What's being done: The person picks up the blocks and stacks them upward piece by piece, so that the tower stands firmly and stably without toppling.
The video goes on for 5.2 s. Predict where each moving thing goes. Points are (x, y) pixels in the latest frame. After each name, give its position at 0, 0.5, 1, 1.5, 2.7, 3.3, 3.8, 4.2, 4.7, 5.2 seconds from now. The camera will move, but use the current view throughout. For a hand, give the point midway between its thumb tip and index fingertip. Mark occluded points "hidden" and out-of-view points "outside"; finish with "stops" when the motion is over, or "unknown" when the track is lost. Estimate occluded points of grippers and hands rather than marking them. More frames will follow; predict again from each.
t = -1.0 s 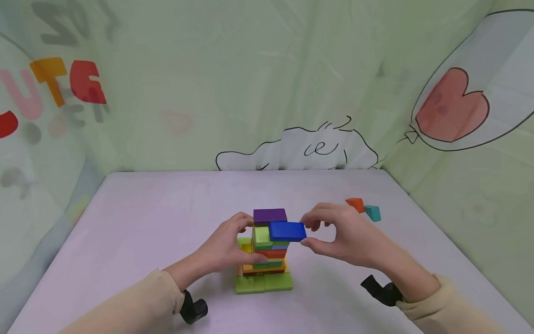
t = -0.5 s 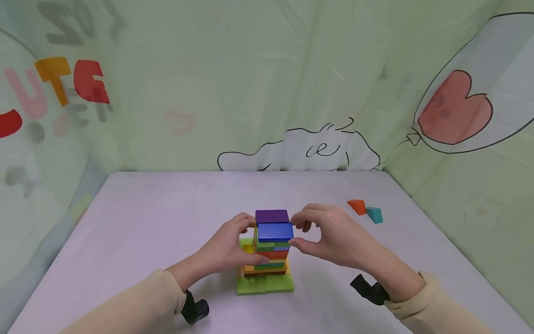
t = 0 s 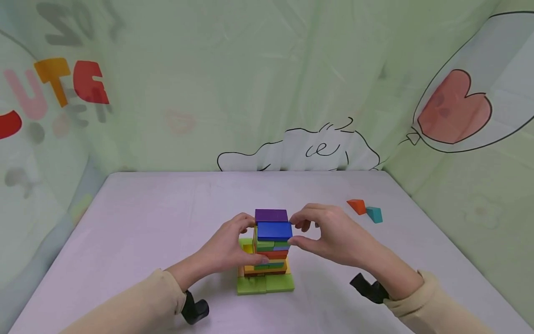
orange triangular block: (357, 206) (357, 206) (357, 206) (357, 206) (357, 206) (357, 206) (350, 210) (346, 213) (341, 216) (342, 217)
left hand: (279, 242) (279, 242) (279, 242) (280, 242) (285, 225) stops
right hand: (303, 236) (295, 224) (288, 225) (289, 225) (289, 226) (289, 226) (332, 182) (364, 197) (354, 215) (360, 219)

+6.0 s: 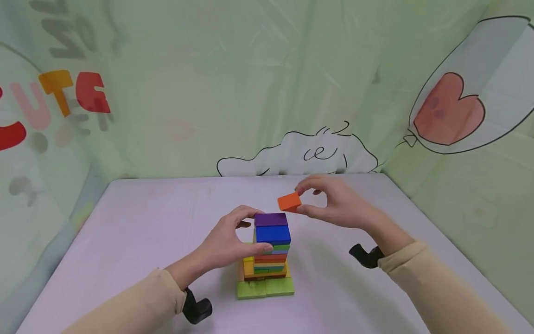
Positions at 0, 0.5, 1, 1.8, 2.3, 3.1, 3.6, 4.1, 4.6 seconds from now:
orange triangular block: (290, 201) (269, 214) stops
teal triangular block: (373, 217) (373, 217) (373, 217) (373, 217) (373, 217) (360, 222) (356, 223) (325, 208) (275, 227)
right hand: (309, 204) (288, 215) (286, 215) (318, 199) (373, 204) (375, 222) (373, 223) (343, 211) (301, 228)

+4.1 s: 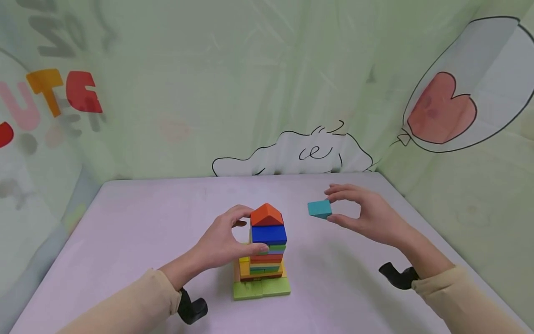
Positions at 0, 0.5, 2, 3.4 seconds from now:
teal triangular block: (320, 209) (269, 229) stops
right hand: (339, 211) (297, 228) (279, 222) (278, 223)

